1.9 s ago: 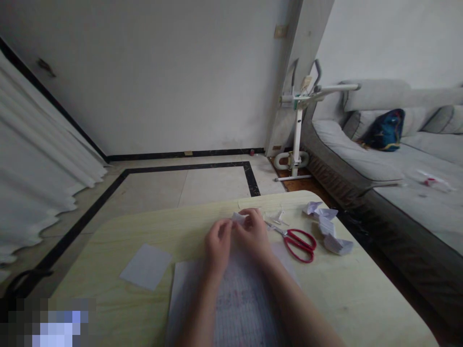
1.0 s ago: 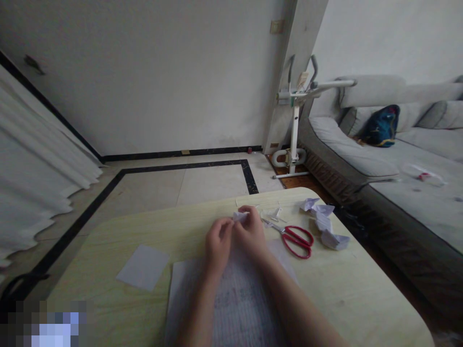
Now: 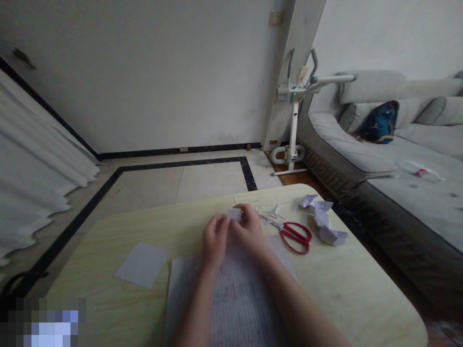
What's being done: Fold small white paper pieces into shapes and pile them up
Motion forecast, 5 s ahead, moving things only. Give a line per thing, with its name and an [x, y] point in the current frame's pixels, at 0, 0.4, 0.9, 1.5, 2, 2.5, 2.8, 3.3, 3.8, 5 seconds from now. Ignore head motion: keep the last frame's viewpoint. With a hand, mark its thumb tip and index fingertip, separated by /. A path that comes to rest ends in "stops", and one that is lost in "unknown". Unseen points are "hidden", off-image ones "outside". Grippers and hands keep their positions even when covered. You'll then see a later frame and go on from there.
small folded white paper: [235, 214] [238, 214] [225, 213] [225, 215] [227, 213] stops
left hand: [228, 218]/[229, 218] [229, 219]/[229, 215] [221, 215]/[219, 212] [221, 216]/[223, 212] [230, 219]/[226, 209] [226, 220]/[230, 213] [227, 220]/[230, 217] [227, 220]/[230, 219] [233, 220]/[235, 216] [230, 218]/[233, 225]
right hand: [234, 220]/[233, 211] [235, 220]/[237, 211] [242, 216]/[237, 206] [234, 217]/[232, 216] [234, 216]/[233, 217] [231, 219]/[229, 223] [232, 220]/[232, 225] [236, 217]/[236, 222] [233, 214]/[236, 217] [233, 214]/[236, 220]

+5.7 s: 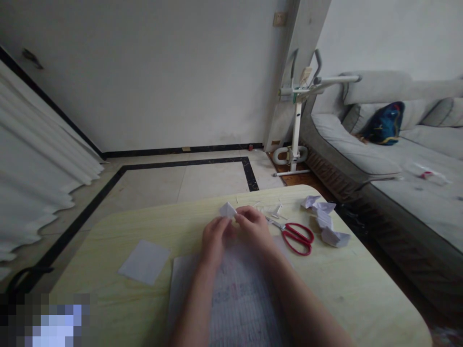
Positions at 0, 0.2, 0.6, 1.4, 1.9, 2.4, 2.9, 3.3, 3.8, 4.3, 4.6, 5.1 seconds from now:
small folded white paper: [229, 211] [227, 210] [228, 213] [232, 211] [234, 214] [236, 222] [237, 227] [233, 222] [232, 216] stops
right hand: [236, 216]/[235, 216] [236, 217]/[234, 216] [238, 215]/[237, 215] [238, 214]/[238, 222] [240, 215]/[243, 225] [238, 215]/[241, 224] [238, 217]/[242, 226] [235, 214]/[239, 227] [237, 213]/[240, 227] [237, 213]/[242, 226] [236, 215]/[238, 220] [231, 226]/[228, 212]

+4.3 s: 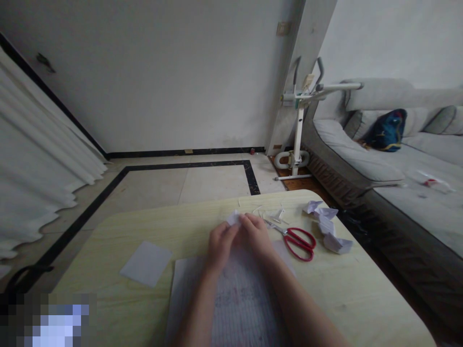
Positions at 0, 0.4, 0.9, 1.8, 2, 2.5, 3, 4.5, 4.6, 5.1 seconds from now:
left hand: [238, 225]/[238, 235] [230, 221]/[233, 226] unknown
right hand: [239, 217]/[244, 230] [238, 219]/[240, 224] [233, 229]/[230, 215] [237, 219]/[232, 219] [238, 216]/[234, 222] [240, 214]/[239, 222] [241, 214]/[240, 214] [240, 216]/[242, 221] [241, 216]/[242, 221] [241, 215]/[242, 212]

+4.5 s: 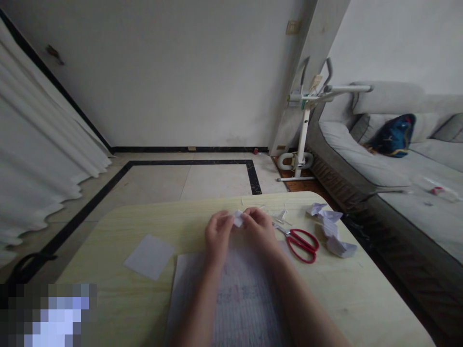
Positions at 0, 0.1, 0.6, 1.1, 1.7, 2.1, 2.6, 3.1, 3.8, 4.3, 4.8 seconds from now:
left hand: [233, 217]/[230, 214] [234, 217]/[231, 215] [239, 219]/[234, 213] [238, 219]/[240, 219] [232, 218]/[237, 219] [232, 219]/[237, 219] [232, 220]/[236, 220] [231, 220]/[236, 221] [237, 221]/[240, 223] stops
right hand: [244, 215]/[245, 220] [244, 215]/[245, 220] [244, 214]/[246, 211] [245, 214]/[247, 208] [239, 222]/[237, 210] [240, 225]/[236, 219] [238, 225]/[235, 219] [238, 225]/[235, 223] [241, 219]/[242, 225] [242, 215]/[242, 226] [243, 215]/[241, 223]

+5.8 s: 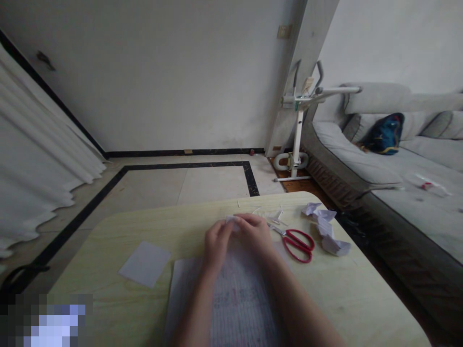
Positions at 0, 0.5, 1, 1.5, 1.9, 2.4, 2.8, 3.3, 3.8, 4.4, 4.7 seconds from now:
right hand: [236, 220]/[233, 217] [236, 221]/[234, 220] [235, 222]/[234, 221] [237, 220]/[237, 222] [237, 220]/[237, 223] [239, 222]/[237, 223] [238, 219]/[239, 224] [240, 218]/[243, 224] [240, 217]/[240, 225] stops

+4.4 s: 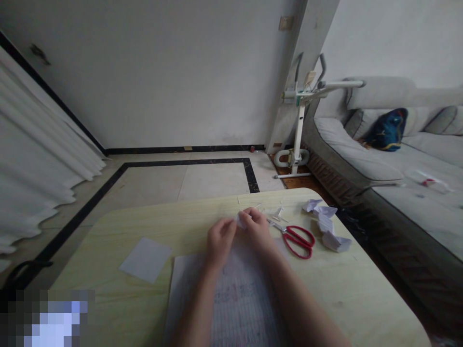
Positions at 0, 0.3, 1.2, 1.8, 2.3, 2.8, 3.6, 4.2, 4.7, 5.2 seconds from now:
left hand: [237, 222]/[238, 226] [231, 221]/[232, 229] [227, 218]/[227, 211] [231, 219]/[233, 211] [240, 224]/[237, 211] [238, 221]/[233, 209] [236, 219]/[238, 213] [234, 218]/[238, 217] [230, 217]/[235, 217] [228, 216]/[233, 219]
right hand: [241, 213]/[243, 222] [238, 215]/[240, 224] [235, 217]/[238, 218] [237, 219]/[239, 220] [240, 216]/[241, 220] [240, 215]/[242, 218] [239, 215]/[239, 213] [239, 215]/[239, 217] [239, 215]/[239, 215] [239, 215]/[237, 213]

